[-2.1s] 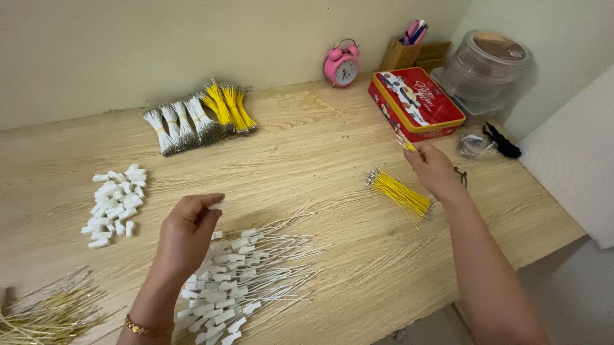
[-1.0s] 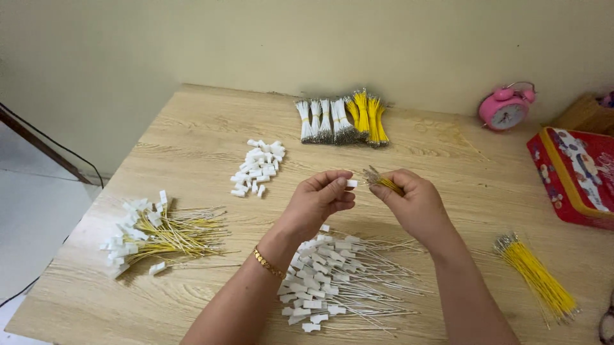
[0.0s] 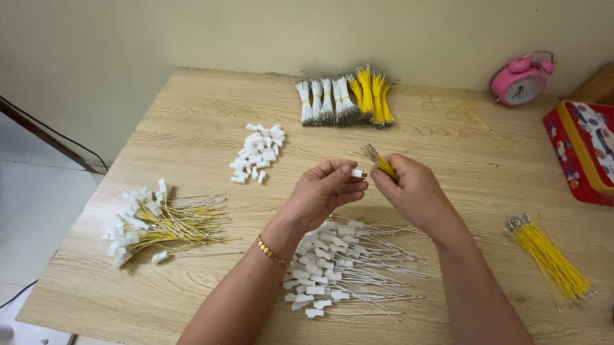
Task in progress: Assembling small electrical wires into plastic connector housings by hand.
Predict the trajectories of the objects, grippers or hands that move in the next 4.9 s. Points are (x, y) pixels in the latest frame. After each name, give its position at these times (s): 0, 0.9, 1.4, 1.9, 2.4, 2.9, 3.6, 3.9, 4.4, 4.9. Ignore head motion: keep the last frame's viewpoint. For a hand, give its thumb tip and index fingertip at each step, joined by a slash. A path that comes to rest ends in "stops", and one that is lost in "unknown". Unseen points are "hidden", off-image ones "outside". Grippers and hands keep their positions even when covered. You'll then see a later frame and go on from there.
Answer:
small bunch of yellow wires: (383, 165) (374, 169) (435, 139) (403, 159) (390, 167) (386, 167) (386, 168) (382, 166) (388, 160) (447, 141)
white connector with white wire: (329, 212) (329, 212) (329, 212) (326, 212) (350, 168) (356, 173) (356, 175) (356, 173) (363, 169) (353, 182)
left hand: (345, 165)/(352, 164) (348, 168)/(351, 165) (337, 191)/(338, 173) (324, 219)/(329, 210) (343, 166)/(350, 159) (347, 163)/(357, 167) (347, 164)/(359, 168) (347, 166)/(357, 167) (364, 176)/(355, 161) (371, 213)/(364, 200)
right hand: (374, 178)/(375, 178) (375, 180)/(375, 179) (431, 139)/(428, 146) (387, 167)/(391, 172) (379, 173)/(377, 175) (381, 178)/(377, 178) (381, 179)/(376, 181) (376, 173)/(378, 177) (390, 151)/(392, 157) (437, 141)/(439, 152)

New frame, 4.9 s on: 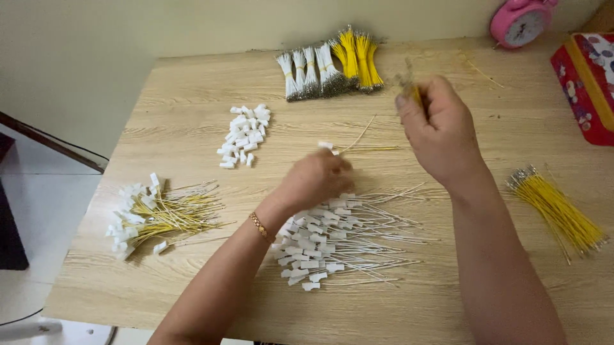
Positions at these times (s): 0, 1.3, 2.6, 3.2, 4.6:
small bunch of yellow wires: (414, 94) (365, 127) (372, 126) (368, 130) (418, 86)
white connector with white wire: hidden (336, 133) (334, 136) (332, 137) (329, 152)
left hand: (357, 183)/(350, 170) (336, 134)/(337, 127) (326, 129)/(330, 120) (326, 135)/(326, 119) (331, 157)/(333, 138)
right hand: (404, 95)/(408, 108) (351, 141)/(353, 142) (361, 138)/(359, 139) (360, 142)/(360, 147) (404, 92)/(396, 89)

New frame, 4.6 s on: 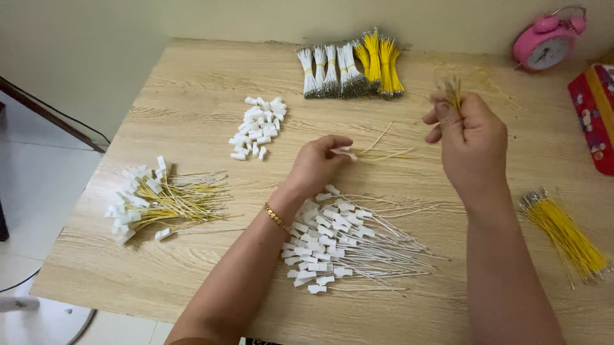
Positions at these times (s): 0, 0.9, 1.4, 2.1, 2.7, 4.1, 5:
small bunch of yellow wires: (454, 100) (400, 130) (397, 130) (391, 132) (394, 126) (395, 136) (390, 141)
white connector with white wire: (349, 155) (362, 160) stops
white connector with white wire: hidden (344, 151) (354, 136) (357, 136) (355, 146) (359, 162) (359, 162)
left hand: (349, 161)/(352, 142) (339, 160)/(339, 144) (350, 143)/(354, 125) (352, 138)/(358, 126) (355, 153)/(356, 140) (347, 123)/(351, 128) (353, 123)/(357, 139)
right hand: (439, 104)/(430, 100) (376, 141)/(379, 143) (379, 141)/(380, 139) (379, 144)/(376, 147) (390, 135)/(392, 143) (380, 150)/(384, 149) (380, 154)/(380, 152)

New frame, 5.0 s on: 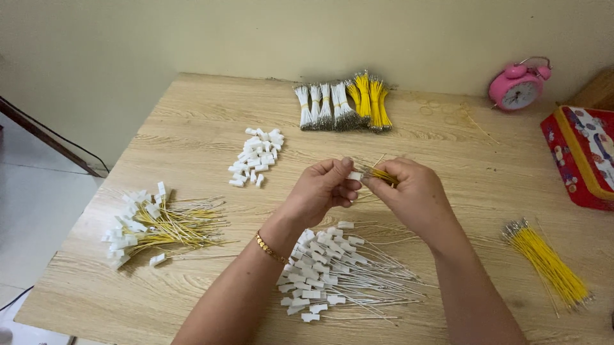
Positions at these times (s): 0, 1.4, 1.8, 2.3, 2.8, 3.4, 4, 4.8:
small bunch of yellow wires: (381, 174) (424, 143) (420, 145) (401, 155) (387, 166) (385, 171) (396, 165) (385, 165)
white connector with white wire: (354, 175) hidden (345, 201) stops
white connector with white wire: hidden hidden hidden (305, 230) (342, 171) (357, 174) stops
left hand: (347, 157)/(351, 172) (359, 218)/(356, 204) (343, 223)/(342, 213) (314, 243)/(316, 234) (342, 177)/(343, 164) (358, 175)/(362, 170) (353, 169)/(358, 162) (354, 170)/(360, 165)
right hand: (372, 186)/(372, 184) (411, 152)/(418, 152) (410, 148)/(410, 154) (395, 165)/(392, 164) (380, 173)/(383, 184) (376, 182)/(378, 183) (381, 176)/(381, 177) (377, 179)/(376, 182)

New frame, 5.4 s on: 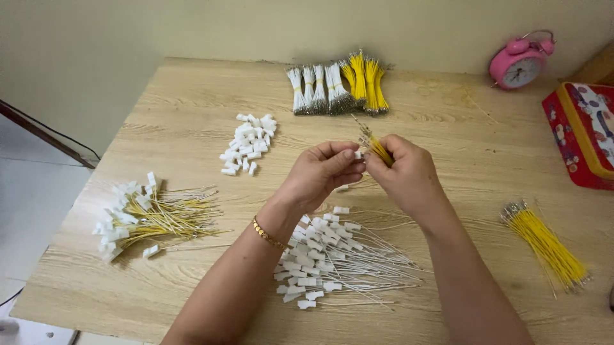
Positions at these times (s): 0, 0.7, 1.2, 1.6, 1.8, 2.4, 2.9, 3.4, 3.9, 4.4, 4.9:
small bunch of yellow wires: (378, 148) (377, 148) (378, 153) (383, 147) (382, 149) (382, 144) (377, 144) (400, 137) (391, 145) stops
right hand: (366, 159)/(372, 163) (368, 162)/(371, 167) (367, 164)/(375, 171) (374, 162)/(377, 169) (371, 161)/(376, 165) (373, 157)/(375, 160) (370, 154)/(370, 157) (388, 146)/(387, 159) (373, 154)/(373, 156) (371, 155)/(372, 157) (373, 158)/(377, 159)

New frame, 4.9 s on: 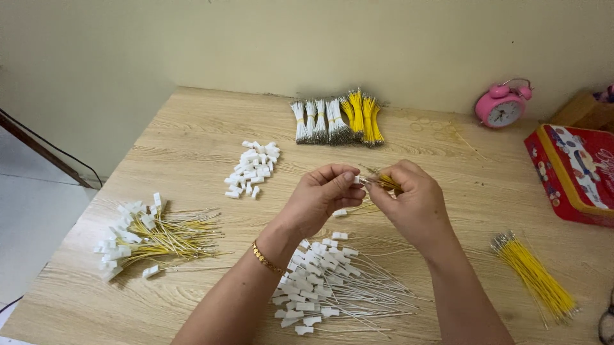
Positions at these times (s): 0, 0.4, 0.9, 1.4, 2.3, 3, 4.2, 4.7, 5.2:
small bunch of yellow wires: (386, 180) (380, 182) (386, 177) (379, 179) (493, 138) (395, 176) (394, 175) (393, 173) (385, 174)
white connector with white wire: (358, 179) (358, 180) (356, 181) (361, 182) (355, 204) (355, 202) hidden hidden hidden
white connector with white wire: hidden hidden hidden hidden hidden (306, 220) (357, 170) (359, 172) (363, 174)
left hand: (348, 173)/(354, 172) (350, 175)/(354, 176) (348, 174)/(354, 174) (350, 176)/(356, 176) (351, 198)/(351, 183) (299, 226)/(307, 219) (354, 170)/(357, 159) (356, 172)/(360, 161) (361, 176)/(364, 167)
right hand: (368, 188)/(373, 189) (371, 190)/(369, 186) (374, 187)/(376, 185) (370, 187)/(373, 186) (477, 144)/(480, 139) (383, 187)/(386, 184) (377, 183)/(380, 182) (384, 185)/(380, 182) (383, 185)/(380, 182)

